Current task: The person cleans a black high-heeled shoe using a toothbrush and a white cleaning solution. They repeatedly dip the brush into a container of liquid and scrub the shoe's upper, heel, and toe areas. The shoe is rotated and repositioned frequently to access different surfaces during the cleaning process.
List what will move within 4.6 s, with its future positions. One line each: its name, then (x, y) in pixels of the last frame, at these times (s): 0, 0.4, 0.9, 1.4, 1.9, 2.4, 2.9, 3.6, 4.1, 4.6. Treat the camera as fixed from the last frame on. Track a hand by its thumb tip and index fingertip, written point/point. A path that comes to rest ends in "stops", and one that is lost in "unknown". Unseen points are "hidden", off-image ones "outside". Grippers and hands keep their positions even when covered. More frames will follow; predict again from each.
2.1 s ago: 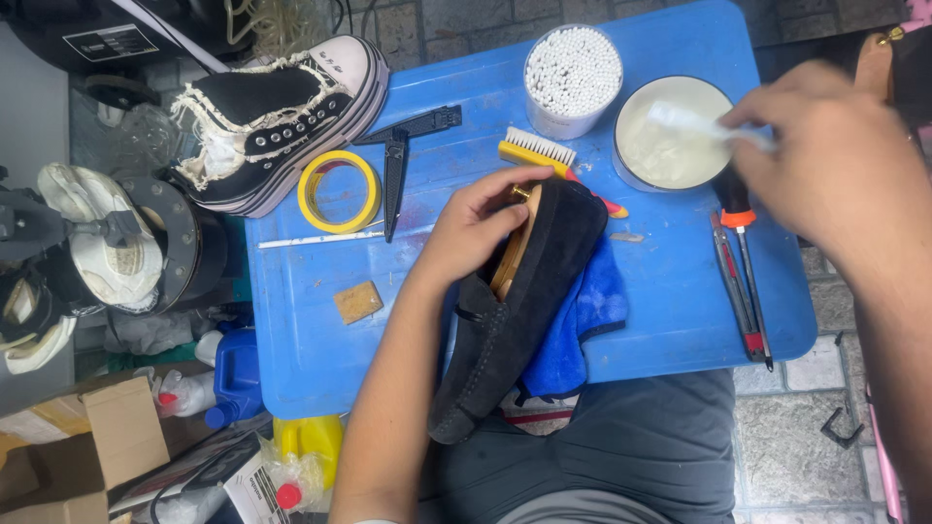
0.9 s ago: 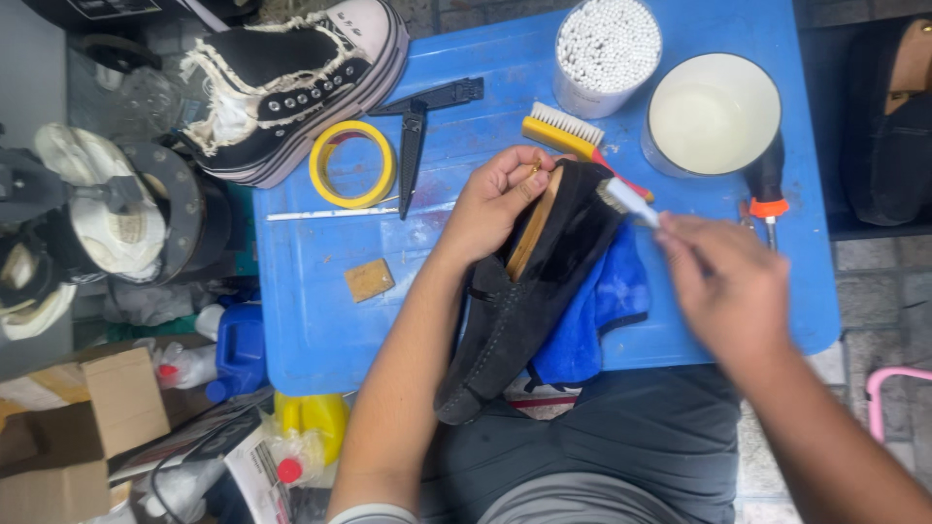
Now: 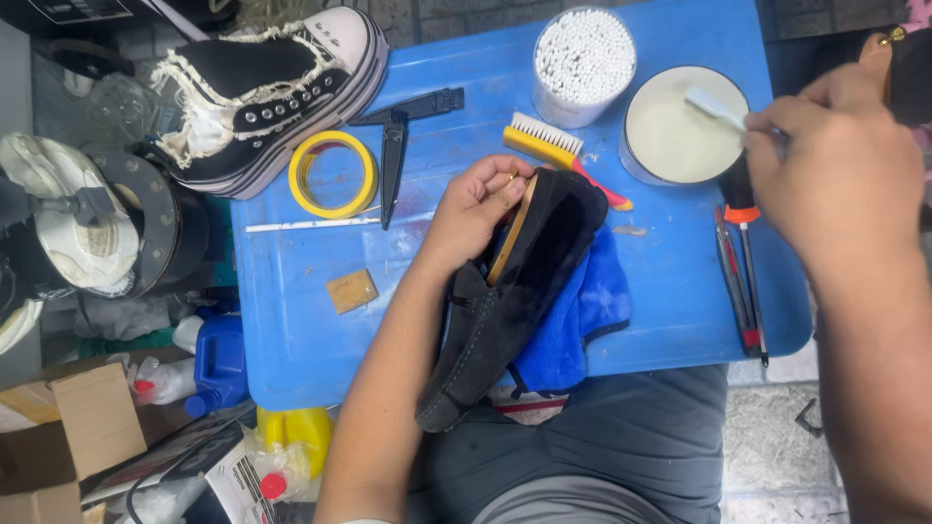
white toothbrush: (743, 124) (666, 237) (611, 279) (589, 278) (688, 171) (704, 139) (599, 244) (622, 260) (634, 225) (577, 296)
right hand: (749, 141)/(757, 132) (666, 248)/(672, 240) (613, 282)/(614, 276) (598, 295)/(607, 290) (696, 181)/(711, 178) (704, 152)/(712, 149) (613, 234)/(626, 227) (624, 253)/(635, 251) (630, 233)/(643, 234) (586, 294)/(597, 286)

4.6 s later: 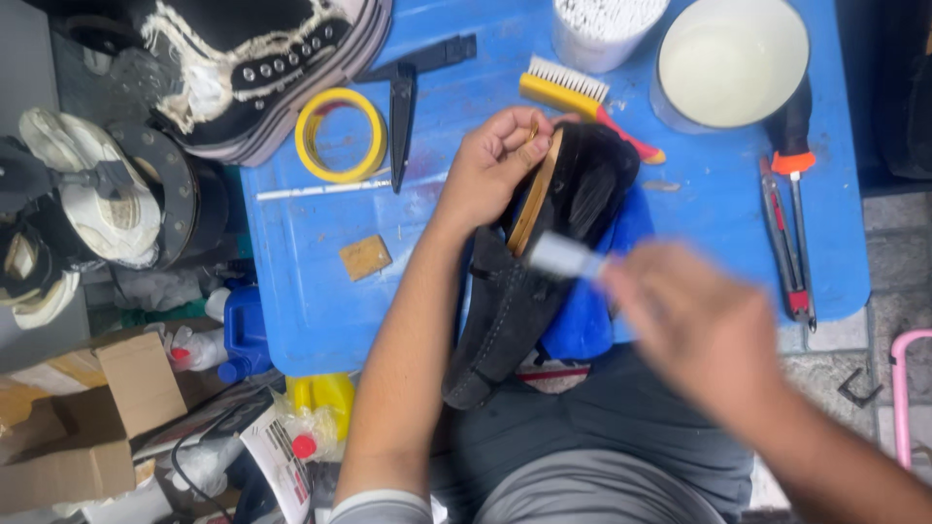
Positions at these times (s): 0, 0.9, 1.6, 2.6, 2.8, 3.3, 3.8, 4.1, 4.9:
black suede loafer: (539, 262) (566, 271) (565, 275) (553, 252) (534, 234) (481, 252) (531, 260) (501, 276) (489, 262)
white toothbrush: (600, 269) (761, 96) (636, 274) (636, 310) (697, 274) (704, 305) (750, 234) (674, 201) (812, 51)
left hand: (547, 140)/(550, 134) (561, 140)/(564, 133) (563, 136)/(561, 142) (532, 114)/(534, 119) (477, 100)/(480, 97) (320, 204)/(333, 194) (350, 336)/(317, 286) (448, 377)/(349, 313) (485, 371)/(400, 315)
right hand: (610, 268)/(624, 258) (775, 107)/(782, 77) (651, 272)/(652, 261) (650, 326)/(646, 308) (664, 300)/(661, 293) (663, 373)/(659, 319) (686, 271)/(698, 238) (611, 237)/(626, 188) (825, 66)/(832, 63)

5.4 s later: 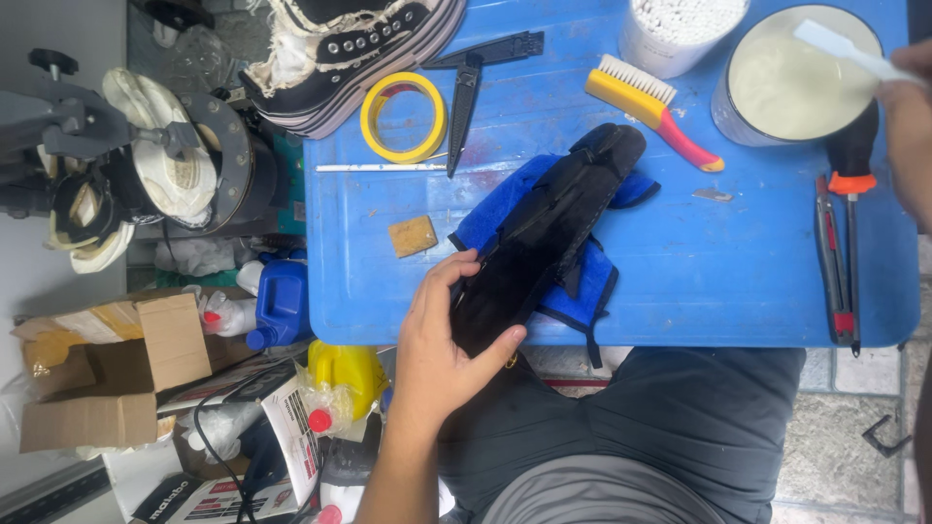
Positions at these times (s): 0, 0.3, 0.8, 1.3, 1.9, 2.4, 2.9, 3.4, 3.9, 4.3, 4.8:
white toothbrush: (878, 67) (664, 199) (622, 225) (657, 211) (740, 156) (833, 71) (687, 160) (652, 196) (666, 193) (619, 247) (582, 295)
left hand: (520, 328)/(471, 264) (493, 332)/(474, 269) (485, 328)/(474, 259) (519, 344)/(487, 257) (502, 327)/(483, 256) (490, 286)/(492, 234) (483, 294)/(492, 241) (481, 292)/(488, 239) (482, 289)/(488, 235) (475, 274)/(489, 236) (469, 258)/(494, 234)
right hand: (889, 85)/(882, 69) (686, 215)/(689, 193) (632, 231)/(636, 233) (668, 256)/(652, 237) (768, 194)/(757, 174) (846, 91)/(834, 70) (689, 171)/(691, 145) (666, 203)/(668, 185) (669, 212)/(671, 196) (621, 264)/(624, 261) (607, 314)/(597, 297)

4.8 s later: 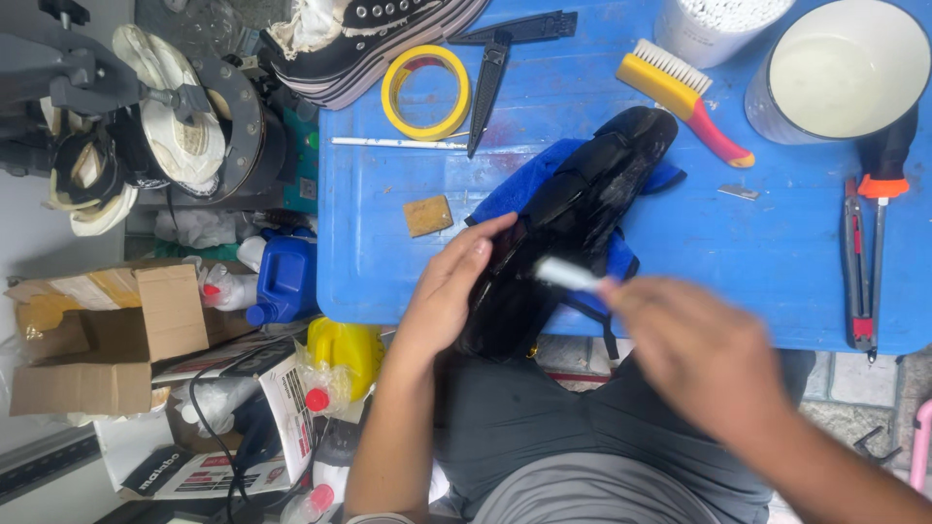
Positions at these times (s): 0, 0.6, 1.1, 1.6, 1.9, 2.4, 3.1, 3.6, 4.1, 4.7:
black suede loafer: (559, 233) (561, 234) (549, 180) (546, 194) (549, 193) (551, 191) (554, 192) (554, 189) (555, 190) (546, 191)
white toothbrush: (603, 287) (842, 91) (806, 131) (589, 141) (583, 204) (585, 217) (617, 259) (600, 182) (600, 193) (594, 318)
left hand: (487, 243)/(512, 220) (628, 192)/(583, 107) (579, 103)/(523, 33) (537, 93)/(525, 68) (545, 86)/(538, 64) (544, 83)/(539, 63) (540, 84)/(534, 60) (538, 88)/(534, 57) stops
right hand: (628, 307)/(619, 289) (865, 103)/(867, 92) (819, 156)/(819, 129) (632, 173)/(609, 156) (610, 229)/(592, 205) (617, 233)/(613, 222) (645, 275)/(627, 264) (620, 200)/(628, 198) (607, 211)/(621, 214) (626, 323)/(605, 305)

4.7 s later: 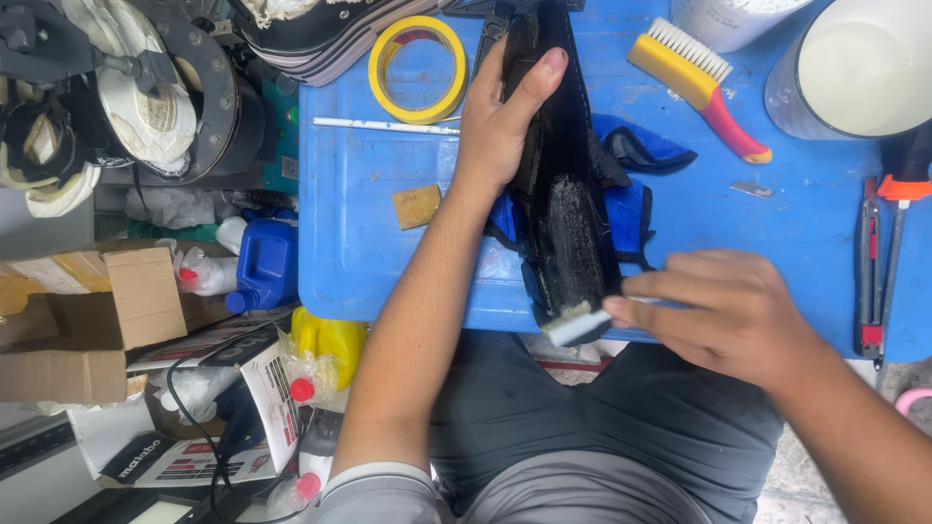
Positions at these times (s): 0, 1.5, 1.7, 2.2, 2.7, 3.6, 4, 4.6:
white toothbrush: (612, 313) (628, 207) (622, 205) (631, 86) (648, 224) (658, 319) (635, 299) (646, 306)
left hand: (554, 64)/(549, 31) (549, 52)/(551, 37) (545, 48)/(547, 33) (517, 58)/(545, 41) (512, 59)/(542, 49) (520, 64)/(541, 52) (522, 62)/(539, 35) (524, 56)/(543, 49)
right hand: (645, 318)/(625, 300) (639, 206)/(662, 201) (638, 209)/(658, 206) (638, 100)/(664, 99) (649, 228)/(664, 226) (660, 322)/(672, 310) (647, 298)/(652, 287) (650, 313)/(658, 302)

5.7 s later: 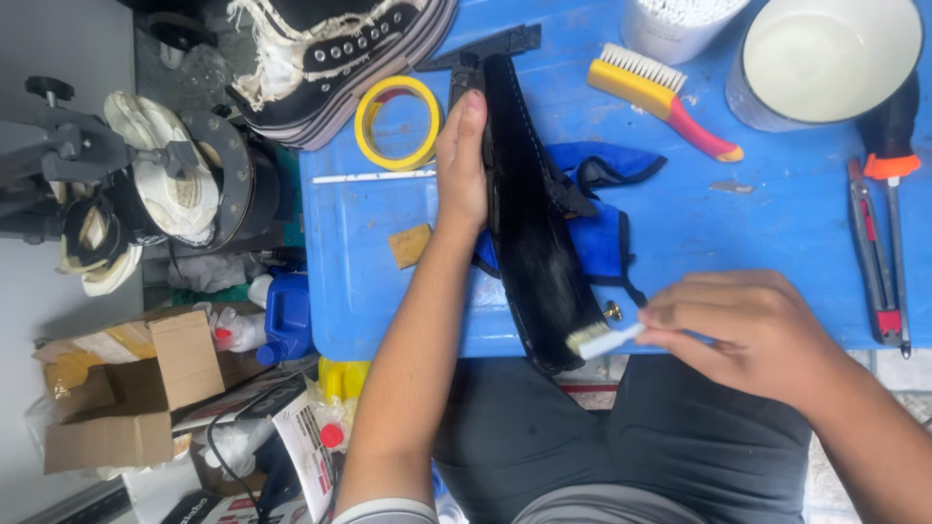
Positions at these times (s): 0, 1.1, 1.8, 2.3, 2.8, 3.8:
black suede loafer: (533, 215) (536, 217) (539, 218) (551, 220) stops
white toothbrush: (638, 329) (568, 293) (819, 84) (661, 225) (625, 236) (619, 242)
left hand: (471, 100)/(502, 114) (492, 106)/(508, 90) (505, 97)/(515, 86) (526, 98)/(528, 82) stops
right hand: (643, 334)/(648, 318) (574, 299)/(592, 287) (894, 81)/(913, 79) (683, 231)/(685, 212) (636, 243)/(645, 232) (631, 254)/(637, 238)

